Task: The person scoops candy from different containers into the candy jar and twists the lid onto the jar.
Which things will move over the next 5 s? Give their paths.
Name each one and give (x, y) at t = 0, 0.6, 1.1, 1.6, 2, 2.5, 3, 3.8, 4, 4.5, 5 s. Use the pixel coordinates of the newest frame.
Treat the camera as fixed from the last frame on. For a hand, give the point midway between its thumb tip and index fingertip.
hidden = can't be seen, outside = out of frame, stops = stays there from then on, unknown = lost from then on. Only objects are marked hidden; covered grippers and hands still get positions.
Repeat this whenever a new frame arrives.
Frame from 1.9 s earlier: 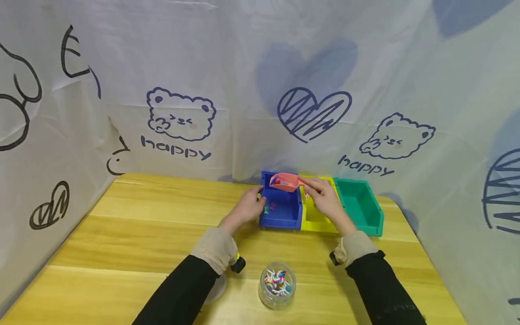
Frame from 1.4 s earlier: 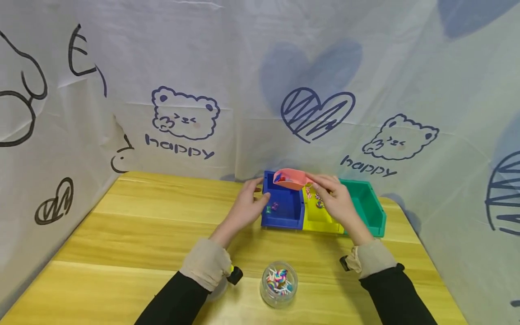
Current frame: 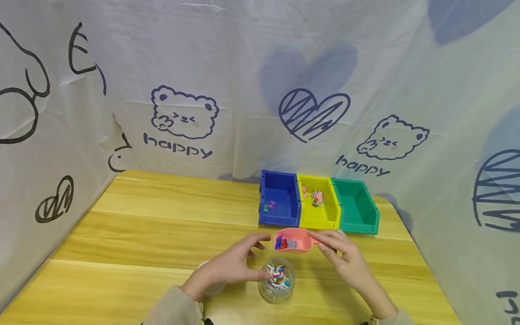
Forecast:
pink plastic scoop: (297, 240) (298, 259) (299, 265) (298, 267) (297, 265) (298, 264) (302, 262) (310, 240) (316, 227) (334, 201) (332, 202)
scoopful of red and blue candies: (284, 243) (286, 264) (283, 272) (283, 274) (282, 274) (280, 275) stops
left hand: (269, 249) (271, 266) (273, 270) (273, 270) (272, 269) (273, 269) (272, 269) (274, 257) (273, 240) (263, 197) (264, 192)
right hand: (310, 235) (310, 250) (309, 256) (308, 258) (303, 256) (306, 255) (308, 252) (323, 238) (329, 231) (340, 213) (335, 209)

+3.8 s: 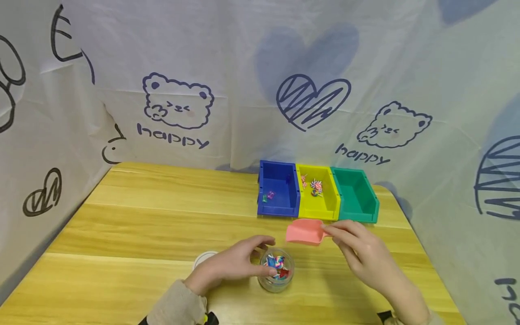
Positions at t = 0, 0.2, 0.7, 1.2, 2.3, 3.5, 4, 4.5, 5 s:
pink plastic scoop: (309, 232) (315, 219) (333, 192) (332, 193) (317, 201) (317, 192) (317, 192) (316, 192) (317, 187)
left hand: (273, 248) (271, 232) (261, 188) (262, 183) (262, 187) stops
right hand: (322, 230) (328, 223) (339, 204) (335, 200) (318, 200) (317, 193) (317, 190) stops

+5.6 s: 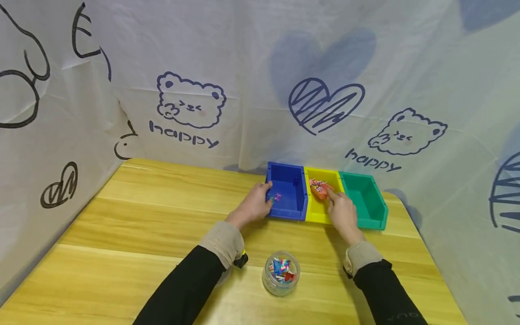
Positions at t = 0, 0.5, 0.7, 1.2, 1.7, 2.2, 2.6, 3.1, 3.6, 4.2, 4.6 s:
pink plastic scoop: (321, 190) (320, 191) (319, 191) (321, 190) (318, 188) (321, 191) (323, 186) (326, 183) (331, 181) (328, 200) (324, 221)
scoopful of swirl lollipop candies: (317, 185) (316, 184) (315, 184) (318, 184) (314, 184) (314, 189) (313, 181) (316, 177) (319, 173) (310, 190) (304, 212)
left hand: (270, 189) (269, 189) (269, 189) (269, 189) (269, 189) (269, 189) (269, 190) (270, 189) (269, 186) (266, 195) (266, 215)
right hand: (323, 191) (321, 192) (321, 192) (322, 190) (319, 193) (320, 188) (324, 186) (329, 187) (337, 187) (338, 206) (335, 227)

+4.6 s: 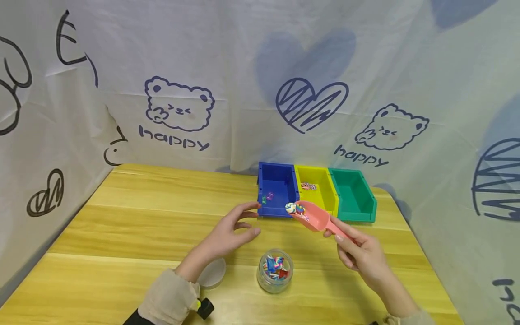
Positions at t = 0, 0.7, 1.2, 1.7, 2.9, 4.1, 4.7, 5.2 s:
pink plastic scoop: (314, 218) (305, 259) (297, 263) (292, 259) (310, 210) (316, 194) (315, 204) (314, 205)
scoopful of swirl lollipop candies: (296, 209) (284, 256) (279, 264) (276, 263) (277, 269) stops
left hand: (258, 213) (271, 254) (271, 258) stops
right hand: (326, 222) (319, 256) (308, 258) (298, 254) (323, 211) (321, 197) (318, 204) (317, 208)

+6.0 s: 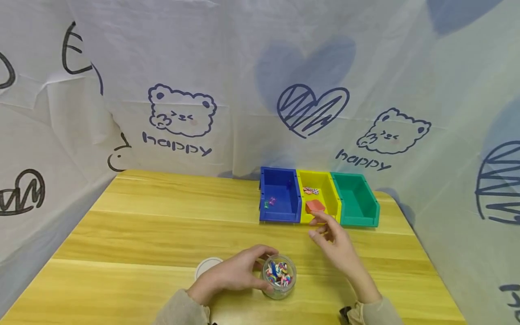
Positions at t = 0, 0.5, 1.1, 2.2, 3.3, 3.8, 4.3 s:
white round jar lid: (209, 269) (209, 269) (209, 269) (215, 275) (235, 265) (261, 259) (277, 273)
left hand: (273, 265) (273, 266) (258, 248) (221, 268) (240, 258) (264, 251) (281, 264)
right hand: (306, 219) (282, 260) (278, 265) (278, 269) (278, 269) (279, 269) (279, 265)

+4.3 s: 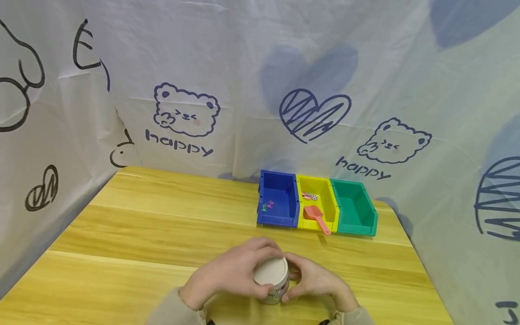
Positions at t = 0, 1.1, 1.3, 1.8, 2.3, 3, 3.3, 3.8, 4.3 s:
left hand: (275, 266) (280, 275) (280, 277) (282, 272) (276, 271) (274, 277) (272, 277) (282, 269) (282, 272)

